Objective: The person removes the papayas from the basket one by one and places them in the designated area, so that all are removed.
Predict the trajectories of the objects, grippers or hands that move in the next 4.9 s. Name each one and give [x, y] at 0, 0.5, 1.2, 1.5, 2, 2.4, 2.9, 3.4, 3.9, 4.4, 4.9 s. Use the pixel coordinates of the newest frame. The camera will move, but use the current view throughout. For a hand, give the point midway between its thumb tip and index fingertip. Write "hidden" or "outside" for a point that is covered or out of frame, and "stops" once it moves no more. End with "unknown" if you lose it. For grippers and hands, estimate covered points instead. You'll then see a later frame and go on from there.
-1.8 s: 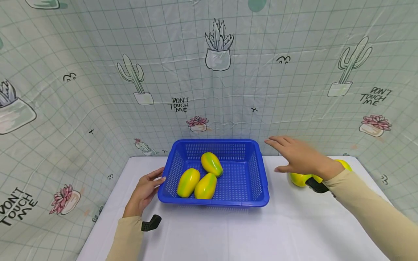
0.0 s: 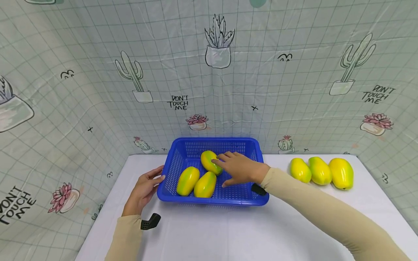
yellow-green papaya: [205, 186] [205, 186] [205, 187] [205, 187] [205, 187] [207, 187] [207, 187] [209, 186] [219, 174] [239, 162] [258, 157]
right hand: [219, 173] [213, 176] [208, 183] [208, 185] [207, 188] [209, 188] [209, 188] [210, 187] [219, 175] [238, 165] [258, 162]

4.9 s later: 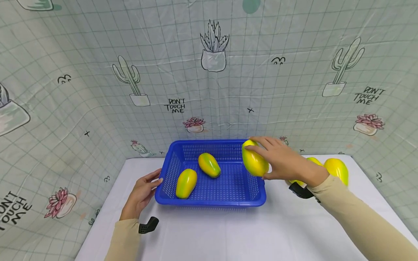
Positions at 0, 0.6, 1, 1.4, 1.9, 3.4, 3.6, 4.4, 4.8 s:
yellow-green papaya: [255, 158] [277, 168] [290, 177] [299, 188] [303, 197] [306, 201] [303, 196] stops
right hand: [254, 162] [276, 170] [290, 180] [299, 191] [304, 200] [303, 198] [299, 193] [256, 167] [238, 163]

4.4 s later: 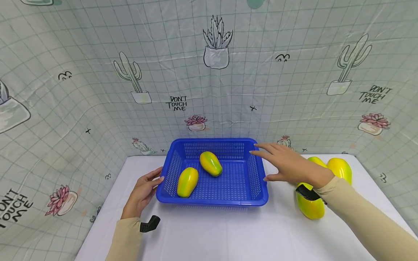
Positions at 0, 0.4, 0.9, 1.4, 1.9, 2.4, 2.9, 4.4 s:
yellow papaya with green stripe: [211, 164] [211, 164] [211, 164] [211, 164] [210, 164] [209, 165] [210, 167] [238, 153]
right hand: [258, 166] [240, 162] [226, 162] [217, 164] [214, 166] [210, 166] [211, 168] [238, 154]

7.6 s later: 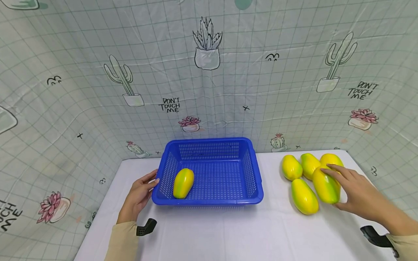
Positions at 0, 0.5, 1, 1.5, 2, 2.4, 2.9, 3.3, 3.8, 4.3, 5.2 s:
yellow papaya with green stripe: [327, 185] [327, 193] stops
right hand: [326, 187] [328, 194] [327, 199] [324, 198] [323, 198] [325, 197] [319, 185] [300, 177] [273, 172] [238, 171] [205, 172]

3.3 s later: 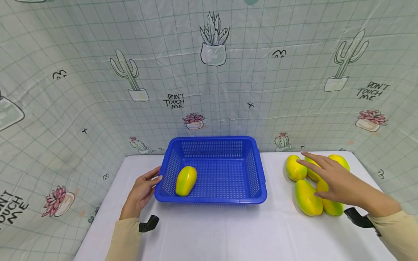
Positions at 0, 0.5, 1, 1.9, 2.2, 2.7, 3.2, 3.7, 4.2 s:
right hand: [305, 178] [277, 172] [242, 170] [208, 170] [200, 172] [192, 174] [187, 179] [183, 183] [183, 185]

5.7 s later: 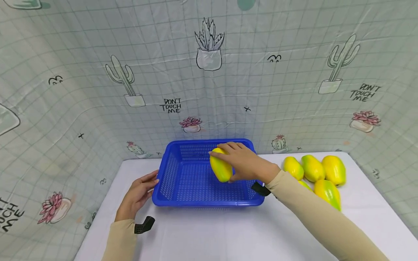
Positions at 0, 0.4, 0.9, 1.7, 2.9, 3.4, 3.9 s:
yellow-green papaya: [221, 165] [234, 162] [257, 160] [309, 168] [360, 186] [361, 198] [352, 200]
right hand: [220, 167] [233, 165] [257, 162] [307, 170] [357, 186] [359, 198] [352, 198]

